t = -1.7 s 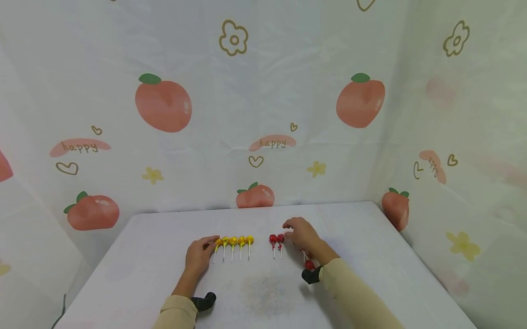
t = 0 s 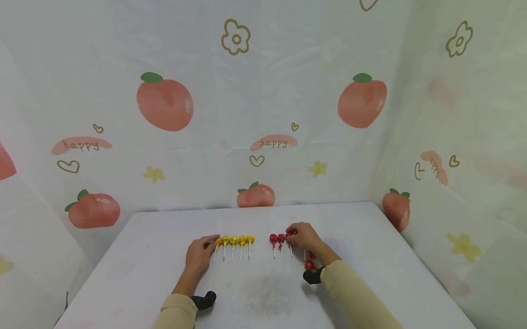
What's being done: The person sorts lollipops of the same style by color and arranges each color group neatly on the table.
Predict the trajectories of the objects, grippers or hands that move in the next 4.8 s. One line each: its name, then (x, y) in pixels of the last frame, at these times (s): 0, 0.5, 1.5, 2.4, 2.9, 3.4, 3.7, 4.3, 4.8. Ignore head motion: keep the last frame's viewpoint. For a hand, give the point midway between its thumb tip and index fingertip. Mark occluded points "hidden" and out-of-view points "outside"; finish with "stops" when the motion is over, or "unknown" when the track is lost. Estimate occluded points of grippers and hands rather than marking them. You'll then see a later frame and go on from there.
right hand: (284, 238) (284, 239) (287, 236) (299, 244) (293, 240) (292, 239) (292, 239) (293, 237) (302, 244)

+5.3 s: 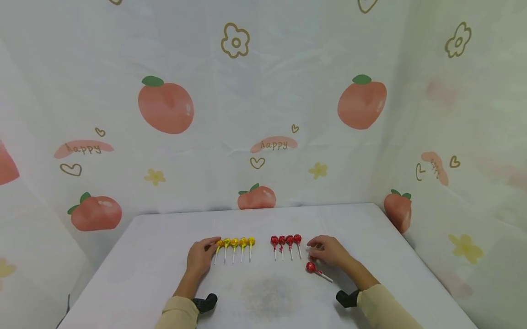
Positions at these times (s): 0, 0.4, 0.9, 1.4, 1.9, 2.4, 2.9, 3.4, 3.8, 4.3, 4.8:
red lollipop: (314, 257) (313, 255) (311, 249) (308, 242) (307, 236) stops
right hand: (306, 252) (308, 259) (305, 252) (304, 244) (302, 237) (301, 238) (301, 239) (301, 239) (302, 238) (304, 241) (303, 263)

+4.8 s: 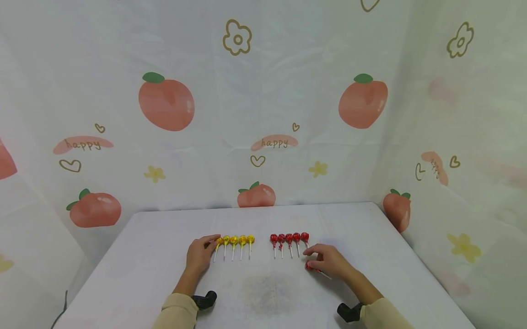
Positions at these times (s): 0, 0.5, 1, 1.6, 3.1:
red lollipop: (310, 266) (310, 266) (310, 252) (316, 234) (312, 237)
right hand: (303, 261) (304, 270) (305, 254) (311, 235) (315, 232)

